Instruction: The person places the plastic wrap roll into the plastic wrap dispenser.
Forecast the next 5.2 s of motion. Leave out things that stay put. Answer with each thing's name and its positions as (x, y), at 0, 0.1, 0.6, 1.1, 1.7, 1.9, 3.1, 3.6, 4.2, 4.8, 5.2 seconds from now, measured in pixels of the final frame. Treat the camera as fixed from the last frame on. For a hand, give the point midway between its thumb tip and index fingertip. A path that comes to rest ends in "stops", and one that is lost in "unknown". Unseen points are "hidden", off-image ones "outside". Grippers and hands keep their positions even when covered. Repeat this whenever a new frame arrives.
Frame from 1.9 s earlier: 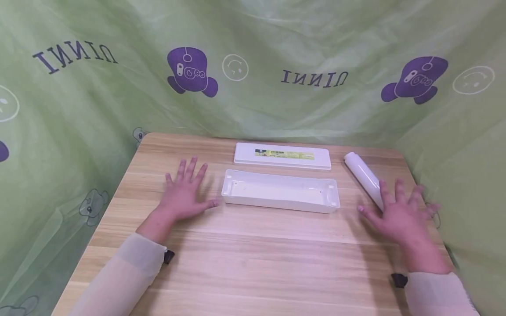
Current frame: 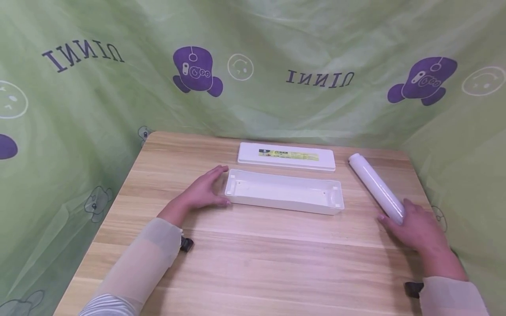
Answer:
white plastic wrap roll: (378, 188) (378, 188) (378, 187) (378, 187) (379, 188) (380, 189) (380, 186) (377, 185) (375, 182) (370, 178) (365, 177)
right hand: (397, 208) (396, 209) (395, 211) (394, 213) (393, 213) (394, 213) (396, 210) (394, 209) (394, 204) (391, 200) (387, 199)

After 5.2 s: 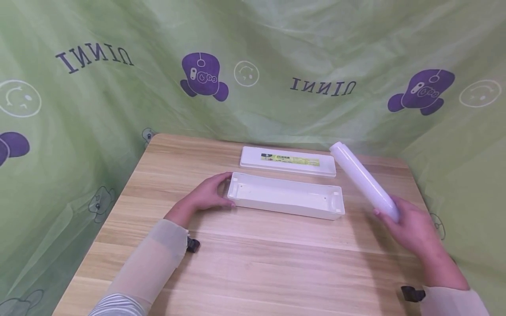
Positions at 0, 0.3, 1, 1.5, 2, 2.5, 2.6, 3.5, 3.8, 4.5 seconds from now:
white plastic wrap roll: (365, 182) (362, 182) (355, 182) (347, 182) (339, 184) (331, 185) (329, 185) (322, 186) (320, 185) (316, 186)
right hand: (386, 204) (383, 204) (376, 203) (368, 203) (362, 203) (353, 203) (353, 203) (348, 202) (346, 202) (342, 200)

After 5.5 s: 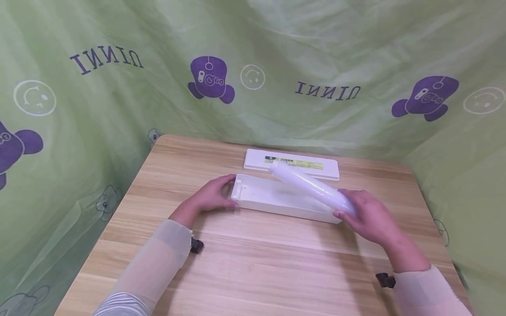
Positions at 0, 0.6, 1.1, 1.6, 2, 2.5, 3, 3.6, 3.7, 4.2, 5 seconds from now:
white plastic wrap roll: (314, 189) (309, 189) (306, 190) (303, 191) (300, 191) (297, 191) (294, 193) (291, 194) stops
right hand: (339, 203) (336, 202) (332, 202) (329, 201) (325, 201) (323, 201) (319, 202) (314, 201) (313, 200) (310, 200) (306, 199)

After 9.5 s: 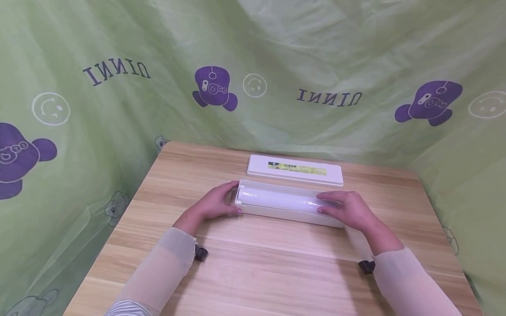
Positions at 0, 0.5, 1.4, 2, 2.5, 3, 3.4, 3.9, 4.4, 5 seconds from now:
right hand: (320, 204) (326, 206) (336, 205) (343, 205) stops

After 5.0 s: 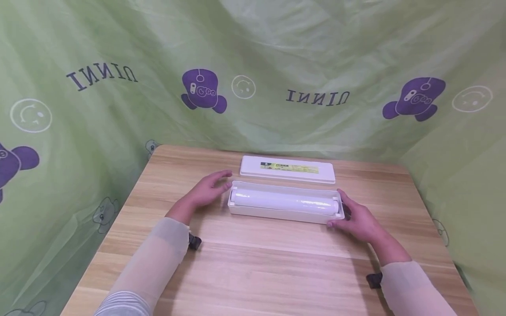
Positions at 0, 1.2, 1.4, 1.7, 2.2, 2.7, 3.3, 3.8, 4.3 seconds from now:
left hand: (231, 177) (232, 170) (233, 170) (235, 168) (240, 165) (242, 165) (244, 166) (248, 165) (249, 166)

